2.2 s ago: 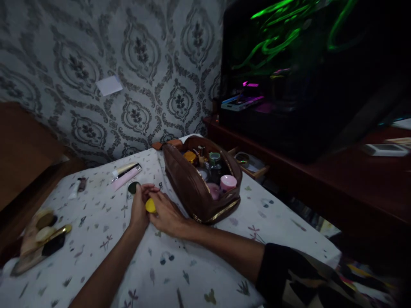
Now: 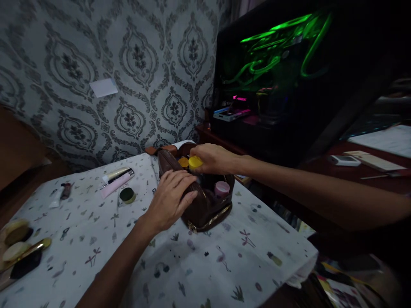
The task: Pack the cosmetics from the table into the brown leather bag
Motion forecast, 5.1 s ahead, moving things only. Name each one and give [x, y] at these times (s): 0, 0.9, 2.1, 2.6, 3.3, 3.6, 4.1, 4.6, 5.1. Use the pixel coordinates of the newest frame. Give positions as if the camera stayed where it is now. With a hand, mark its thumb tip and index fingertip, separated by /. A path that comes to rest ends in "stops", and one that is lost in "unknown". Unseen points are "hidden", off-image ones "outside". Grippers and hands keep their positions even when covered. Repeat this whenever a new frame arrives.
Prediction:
small jar with yellow lid: [196, 163] [191, 166] [176, 153] [176, 153] [178, 154] stops
left hand: [195, 191]/[200, 181] [193, 193]/[198, 182] [192, 192]/[197, 182] [192, 193]/[197, 182] [192, 192]/[197, 181] [192, 192]/[197, 182] [193, 192]/[196, 179] [154, 196]/[153, 182] [131, 198]/[130, 190]
right hand: [195, 169]/[192, 160] [192, 170]/[187, 163] [177, 157]/[174, 151] [179, 157]/[175, 150] [182, 163]/[179, 158] [182, 164]/[179, 157] [176, 156]/[174, 157] [169, 183]/[167, 184] [136, 212]/[135, 200]

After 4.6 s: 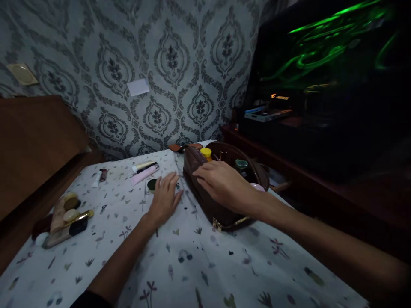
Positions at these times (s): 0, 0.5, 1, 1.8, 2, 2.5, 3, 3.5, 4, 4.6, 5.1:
round jar with dark green lid: [152, 185] [155, 185] [159, 185] [173, 194] [169, 207] [170, 209] [166, 213] hidden hidden hidden [189, 236]
left hand: [180, 190]/[180, 177] [158, 189]/[157, 181] [163, 189]/[160, 179] [170, 189]/[171, 180] [163, 184]/[170, 180] [160, 183]/[170, 181] [163, 183]/[171, 184] [207, 192]/[212, 174] [223, 192]/[227, 184] [219, 189]/[224, 190] [217, 188]/[224, 187]
right hand: [199, 179]/[195, 180] [165, 201]/[163, 191] [166, 192]/[168, 184] [170, 192]/[171, 183] [173, 192]/[169, 191] [174, 189]/[167, 192] [166, 221]/[163, 208] [169, 217]/[164, 207] [172, 226]/[170, 220] [173, 228]/[170, 223] [192, 246]/[181, 230]

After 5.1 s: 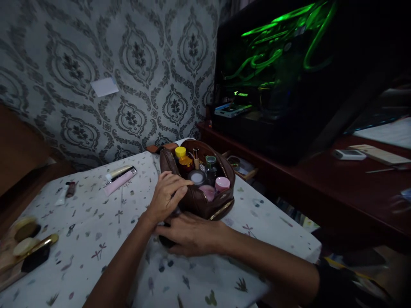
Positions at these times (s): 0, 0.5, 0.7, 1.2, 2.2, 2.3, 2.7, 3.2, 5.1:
round jar with dark green lid: [166, 240] [172, 237] [173, 239] [179, 190] [194, 176] [193, 176] [194, 176] hidden [201, 168]
left hand: [187, 186]/[196, 184] [184, 186]/[194, 182] [183, 186]/[193, 182] [183, 190]/[185, 192] [184, 186]/[192, 183] stops
right hand: [170, 250]/[159, 235] [174, 254]/[166, 235] [175, 257]/[162, 234] [175, 205]/[161, 183] [197, 174]/[186, 166] [197, 173]/[185, 165] [197, 174]/[186, 165] [198, 173]/[188, 166] [180, 156]/[173, 151]

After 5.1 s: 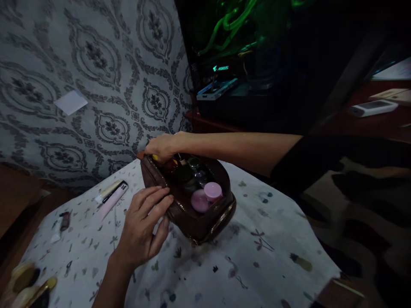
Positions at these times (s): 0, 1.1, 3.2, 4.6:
small jar with yellow lid: [156, 157] [158, 158] [163, 179] [163, 179]
left hand: [164, 214]/[174, 198] [166, 172]/[160, 183] [142, 196]/[148, 183] [143, 198]/[148, 184]
right hand: [162, 163]/[155, 159] [166, 162]/[158, 160] [183, 182]/[174, 176] [171, 166]/[166, 166]

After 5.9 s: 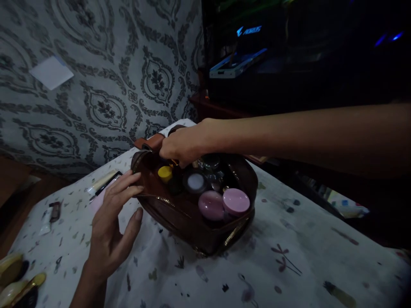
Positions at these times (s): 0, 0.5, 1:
jar with orange-gold lid: [175, 162] [171, 154] [171, 154]
right hand: [183, 163]/[175, 161] [176, 189]/[167, 191] [168, 185]/[161, 189]

